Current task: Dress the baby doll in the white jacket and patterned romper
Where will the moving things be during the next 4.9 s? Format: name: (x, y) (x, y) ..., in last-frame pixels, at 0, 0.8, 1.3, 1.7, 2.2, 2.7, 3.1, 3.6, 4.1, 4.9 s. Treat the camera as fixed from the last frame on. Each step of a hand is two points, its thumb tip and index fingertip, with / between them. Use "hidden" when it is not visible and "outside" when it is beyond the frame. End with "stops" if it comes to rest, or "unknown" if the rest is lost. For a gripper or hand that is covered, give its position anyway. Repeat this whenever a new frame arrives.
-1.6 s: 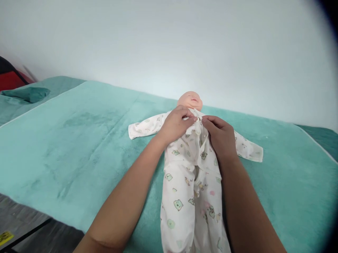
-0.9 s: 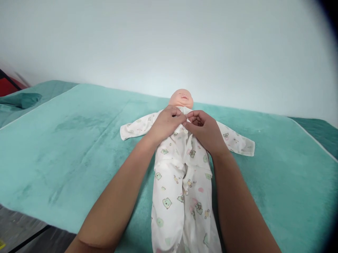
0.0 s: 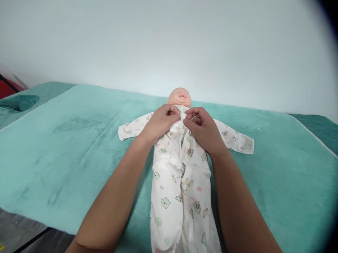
left hand: (181, 116)/(179, 118) (183, 134)/(183, 136) (192, 126)/(188, 127) (191, 125)/(187, 124) (192, 125)/(186, 123) (189, 126)/(187, 123) (189, 128)/(186, 122) (185, 131)/(181, 125) (182, 131)/(175, 125) (180, 127)/(164, 120)
right hand: (184, 120)/(186, 115) (186, 124)/(194, 135) (189, 118)/(197, 130) (189, 118)/(198, 130) (190, 118)/(195, 131) (188, 128)/(188, 127) (183, 134)/(187, 128) stops

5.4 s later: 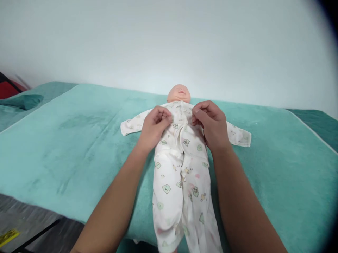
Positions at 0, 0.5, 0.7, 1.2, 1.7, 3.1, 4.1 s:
left hand: (171, 120)/(169, 119) (153, 163)/(156, 150) (156, 164)/(157, 151) (142, 159)/(144, 163) (149, 157)/(151, 148) (151, 163)/(153, 160) (146, 165)/(152, 165)
right hand: (192, 110)/(194, 114) (195, 157)/(201, 152) (205, 171)/(209, 160) (202, 154)/(198, 152) (204, 151)/(200, 139) (185, 154)/(176, 150) (191, 156)/(186, 159)

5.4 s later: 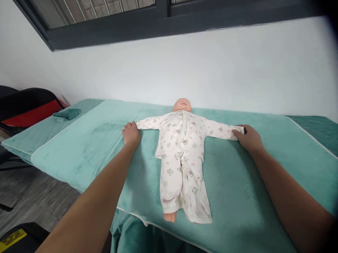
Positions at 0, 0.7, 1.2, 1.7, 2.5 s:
patterned romper pants: (183, 183) (183, 183) (182, 188) (180, 182) (173, 190)
left hand: (134, 128)/(134, 123) (129, 135)/(130, 128) (135, 139)/(133, 134) stops
right hand: (234, 129)/(236, 128) (220, 167)/(223, 156) (206, 229)/(208, 225) (169, 210)/(170, 209) (201, 189)/(198, 184)

